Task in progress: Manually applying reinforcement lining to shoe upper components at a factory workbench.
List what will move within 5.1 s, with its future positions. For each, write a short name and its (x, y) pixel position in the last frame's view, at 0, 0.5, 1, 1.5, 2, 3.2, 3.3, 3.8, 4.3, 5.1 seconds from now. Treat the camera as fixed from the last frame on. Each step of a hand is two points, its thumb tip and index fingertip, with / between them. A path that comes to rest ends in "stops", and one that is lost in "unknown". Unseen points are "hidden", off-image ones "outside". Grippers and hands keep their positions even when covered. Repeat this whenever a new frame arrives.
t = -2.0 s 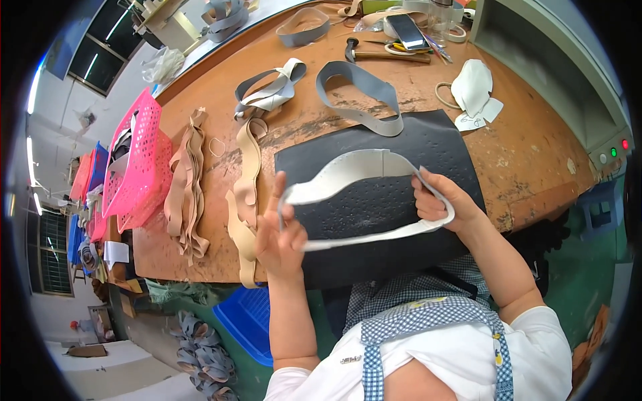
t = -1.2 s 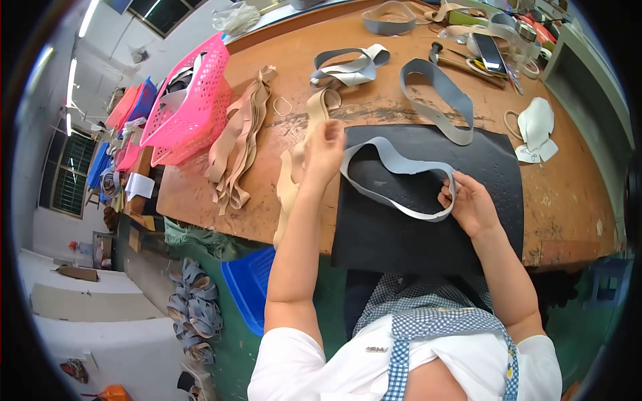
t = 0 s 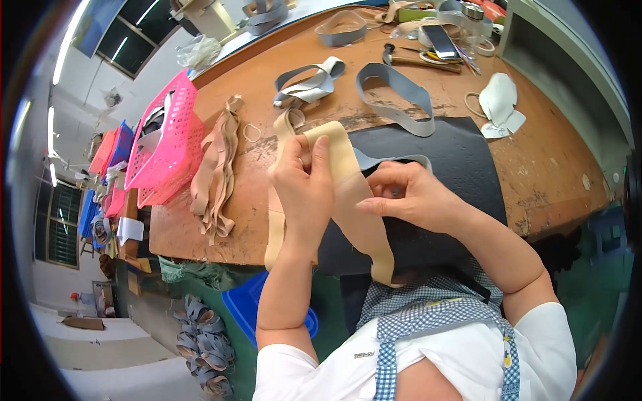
blue-gray shoe upper loop: (386, 160) (386, 160) (386, 160) (386, 160) (376, 158) (408, 205) (410, 204) (408, 204) (410, 200) (403, 195)
beige lining strip: (346, 185) (428, 185) (469, 189) (494, 215) (433, 228) (391, 194) (392, 193) (390, 193) (386, 195) (400, 175)
left hand: (325, 137)/(324, 144) (424, 127)/(422, 130) (452, 216)/(443, 214) (396, 196)/(393, 187) (404, 206)/(403, 195) (389, 219)/(383, 200) (389, 218)/(383, 201) (388, 217)/(383, 202) (379, 215)/(375, 211) (386, 216)/(386, 202)
right hand: (361, 206)/(365, 200) (448, 204)/(429, 222) (461, 207)/(458, 193) (489, 240)/(482, 221) (432, 222)/(422, 224) (407, 209)/(393, 198) (407, 209)/(393, 197) (406, 203)/(389, 198) (410, 207)/(414, 178) (402, 193)/(399, 174)

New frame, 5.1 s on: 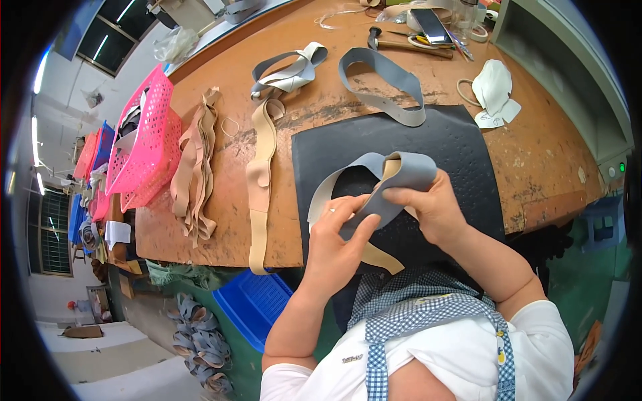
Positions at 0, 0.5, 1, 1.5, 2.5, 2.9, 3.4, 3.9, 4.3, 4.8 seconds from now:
blue-gray shoe upper loop: (391, 195) (388, 181) (392, 179) (388, 193) (347, 139) (365, 200) (371, 215) (353, 224) (354, 201) (348, 200)
beige lining strip: (387, 172) (390, 141) (329, 185) (326, 189) (344, 173) (365, 161) (381, 176) (376, 184) (387, 176) (384, 176)
left hand: (372, 217)/(372, 203) (357, 204)/(356, 189) (374, 206)/(374, 201) (380, 206)/(381, 204) (371, 221)/(372, 208) (346, 218)/(340, 204) (351, 207)/(372, 189) (369, 224)/(371, 199) (332, 217)/(348, 199) (358, 227)/(353, 205)
right hand: (390, 193)/(387, 171) (401, 150)/(395, 133) (382, 183)/(381, 171) (384, 175)/(378, 168) (388, 217)/(372, 161) (393, 218)/(390, 193) (403, 238)/(406, 221) (392, 251)/(402, 230) (388, 244)/(395, 227) (379, 239)/(391, 229)

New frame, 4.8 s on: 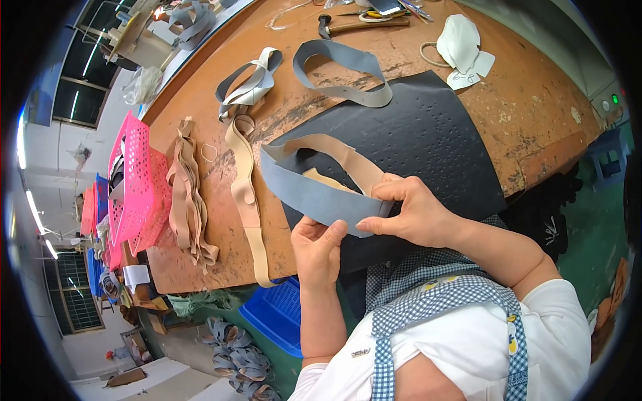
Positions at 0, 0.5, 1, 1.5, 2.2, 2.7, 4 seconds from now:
blue-gray shoe upper loop: (323, 202) (321, 217) (332, 211) (319, 226) (317, 219) (329, 209) (332, 212)
beige lining strip: (356, 167) (373, 165) (367, 161) (341, 178) (348, 164) (351, 165) (362, 170)
left hand: (341, 226)/(332, 204) (344, 220)/(335, 210) (327, 226)/(335, 205) (310, 229)/(333, 202) (277, 227)/(311, 193) (302, 225)/(318, 193) (342, 217)/(337, 209)
right hand: (365, 233)/(377, 220) (366, 231)/(378, 219) (373, 220)/(374, 200) (370, 235)/(356, 194) (368, 221)/(363, 188) (369, 227)/(365, 190) (371, 219)/(382, 213)

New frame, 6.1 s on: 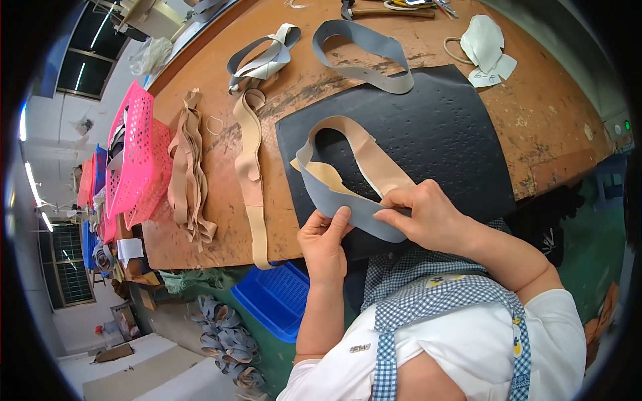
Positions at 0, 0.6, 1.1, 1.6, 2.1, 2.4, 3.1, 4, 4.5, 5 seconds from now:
blue-gray shoe upper loop: (346, 206) (346, 202) (340, 191) (326, 137) (364, 149) (357, 175) (364, 188) (371, 196) (366, 175) (384, 195)
beige lining strip: (373, 162) (369, 162) (369, 160) (257, 188) (330, 213) (338, 211) (392, 205) (402, 220) (356, 221) (417, 198)
left hand: (345, 209)/(343, 204) (337, 204)/(338, 205) (344, 200)/(338, 200) (362, 194)/(363, 165) (371, 204)/(371, 192) (358, 231)/(374, 217) (402, 246)/(375, 205) (413, 249)/(386, 214) (419, 241)/(401, 207) (417, 251)/(397, 208)
right hand: (378, 216)/(383, 211) (368, 214)/(365, 203) (367, 212)/(361, 199) (409, 215)/(403, 219) (402, 213)/(397, 202) (381, 217)/(382, 187) (411, 192)/(412, 192) (408, 196)/(416, 192) (409, 196)/(416, 188) (441, 179)/(440, 176)

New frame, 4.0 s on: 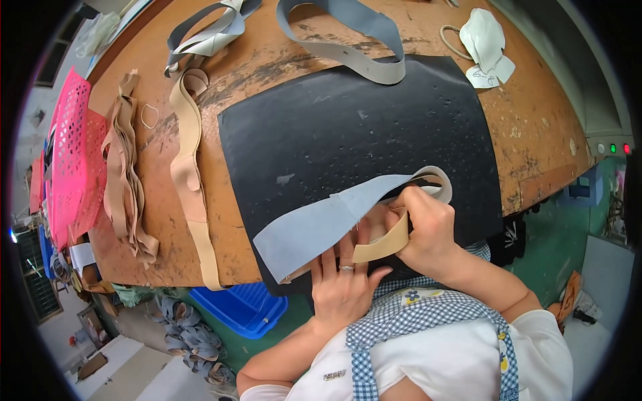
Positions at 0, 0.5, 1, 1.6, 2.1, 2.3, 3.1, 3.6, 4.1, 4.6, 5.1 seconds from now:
blue-gray shoe upper loop: (341, 209) (335, 183) (357, 207) (356, 195) (369, 183) (375, 174) (370, 146) (386, 51) (411, 77) (398, 91) (417, 141)
beige lining strip: (379, 239) (323, 240) (396, 212) (336, 241) (334, 247) (342, 241) (347, 235) (355, 168) (348, 188) (343, 201) (476, 206)
left hand: (388, 268)/(359, 230) (396, 260)/(377, 224) (391, 267)/(371, 222) (410, 256)/(402, 202) (421, 249)/(412, 191) (424, 246)/(416, 190) (426, 237)/(431, 188) (324, 216)/(337, 168) (363, 232)/(376, 217) (371, 248)/(384, 230) (380, 263)/(395, 235)
right hand: (388, 213)/(400, 211) (389, 213)/(398, 203) (428, 194)/(427, 190) (422, 186)/(431, 185) (441, 180)/(445, 179) (447, 180)/(452, 182) (433, 150)/(444, 124) (426, 126)/(440, 89) (417, 225)/(411, 211) (415, 245)/(412, 228) (461, 218)/(464, 209)

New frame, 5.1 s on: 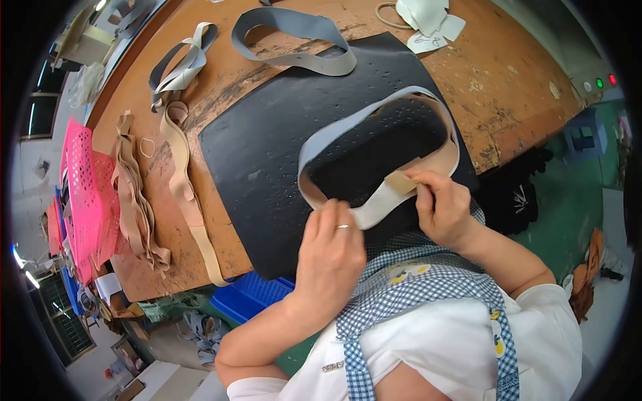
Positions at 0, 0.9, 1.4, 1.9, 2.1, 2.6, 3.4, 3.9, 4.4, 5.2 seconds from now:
blue-gray shoe upper loop: (356, 118) (399, 106) (396, 112) (380, 155) (379, 155) (384, 188) (381, 189) (383, 190) (375, 151) (302, 160)
beige lining strip: (433, 165) (404, 182) (436, 159) (386, 204) (390, 195) (373, 231) (365, 235) (372, 233) (393, 195) (383, 185)
left hand: (350, 237)/(357, 209) (383, 186)/(378, 196) (381, 196)/(370, 201) (370, 218)/(363, 219) (370, 220)/(362, 220) (360, 239)/(356, 233) (355, 244)/(350, 242) (355, 245)/(349, 242) (338, 258)/(342, 244) (357, 245)/(357, 240)
right hand: (419, 181)/(418, 171) (419, 204)/(420, 178) (396, 220)/(399, 180) (394, 233)/(390, 191) (390, 239)/(384, 198) (390, 248)/(388, 210) (384, 257)/(375, 223) (387, 263)/(360, 238) (380, 255)/(355, 236) (385, 236)/(374, 227)

